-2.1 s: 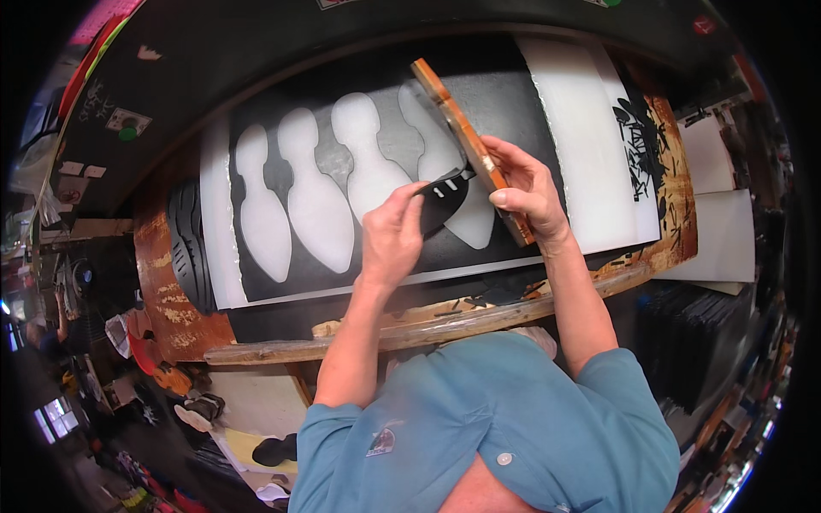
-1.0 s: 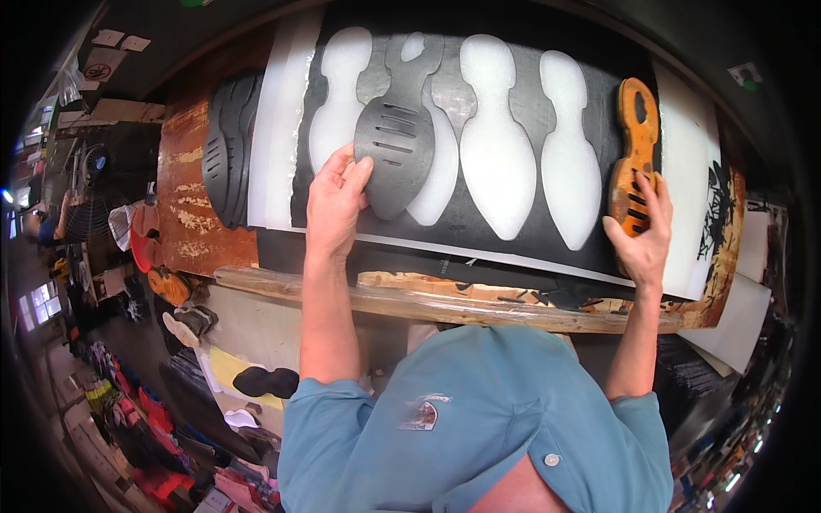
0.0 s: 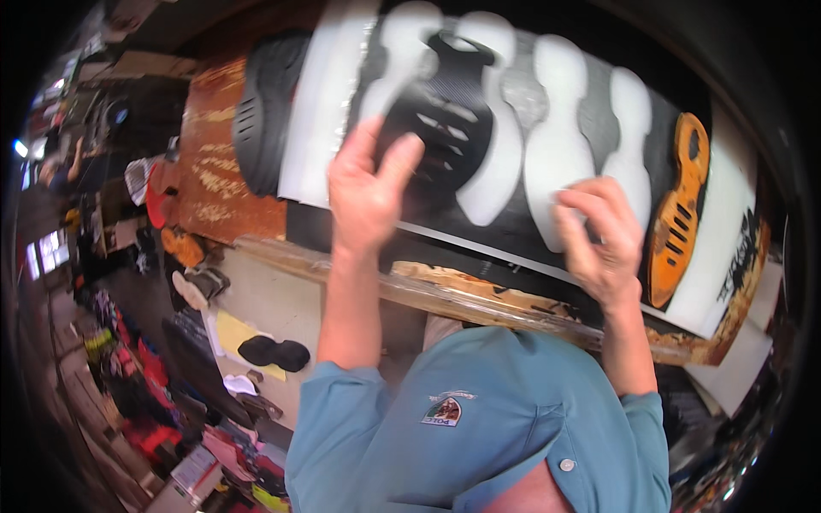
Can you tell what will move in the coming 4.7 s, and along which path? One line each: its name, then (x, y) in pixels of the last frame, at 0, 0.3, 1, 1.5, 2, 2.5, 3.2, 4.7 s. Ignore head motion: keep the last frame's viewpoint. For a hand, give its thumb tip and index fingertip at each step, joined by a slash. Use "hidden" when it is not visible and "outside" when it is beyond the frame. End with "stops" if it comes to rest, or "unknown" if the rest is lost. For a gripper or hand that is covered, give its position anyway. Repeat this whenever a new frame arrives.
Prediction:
orange sole-shaped cutting die: (679, 209) (682, 191) (683, 194) (680, 200) (668, 236) hidden hidden (616, 315)
black slotted sole piece: (443, 126) (270, 101) (256, 250) stops
wooden sliding press table with white cutting board: (494, 173) (494, 173) (494, 173) (494, 173) (520, 150) (553, 173) (548, 159) (496, 293)
left hand: (411, 140)/(406, 111) (251, 116)/(238, 106) (324, 99)/(316, 84) (391, 181)/(398, 178) (528, 290)/(523, 293) (530, 275)/(516, 271) (531, 253)/(511, 250) (580, 343)/(584, 304)
right hand: (560, 213)/(564, 197) (643, 239)/(685, 207) (643, 243)/(680, 214) (637, 244)/(682, 226) (724, 272)/(731, 269) (688, 312)/(687, 309) (668, 298)/(668, 293) (607, 362)/(626, 311)

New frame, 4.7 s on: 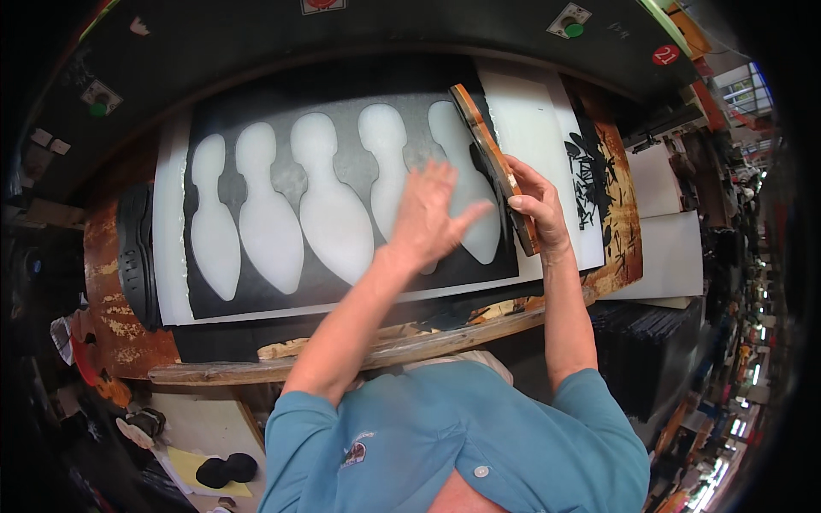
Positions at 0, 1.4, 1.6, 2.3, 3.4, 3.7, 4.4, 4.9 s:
orange sole-shaped cutting die: (494, 167) (566, 156) (535, 168) (489, 183) (491, 185) (491, 185) (532, 162) (549, 173)
black slotted sole piece: (485, 173) (345, 197) stops
left hand: (475, 207)/(453, 171) (335, 253)/(336, 248) stops
right hand: (514, 202)/(502, 159) (590, 157)/(578, 144) (530, 192)/(562, 154) (528, 136)/(527, 120) (525, 223)/(532, 202) (526, 220)/(531, 200) (566, 237)/(561, 176) (588, 189)/(554, 162)

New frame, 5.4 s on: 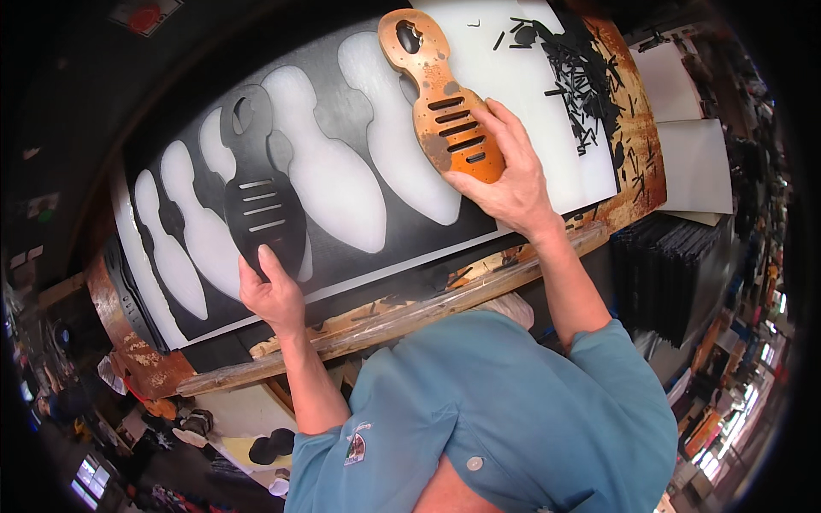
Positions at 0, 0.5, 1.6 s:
right hand: (450, 176)/(476, 108) (466, 185)/(481, 162) (461, 179)/(484, 162)

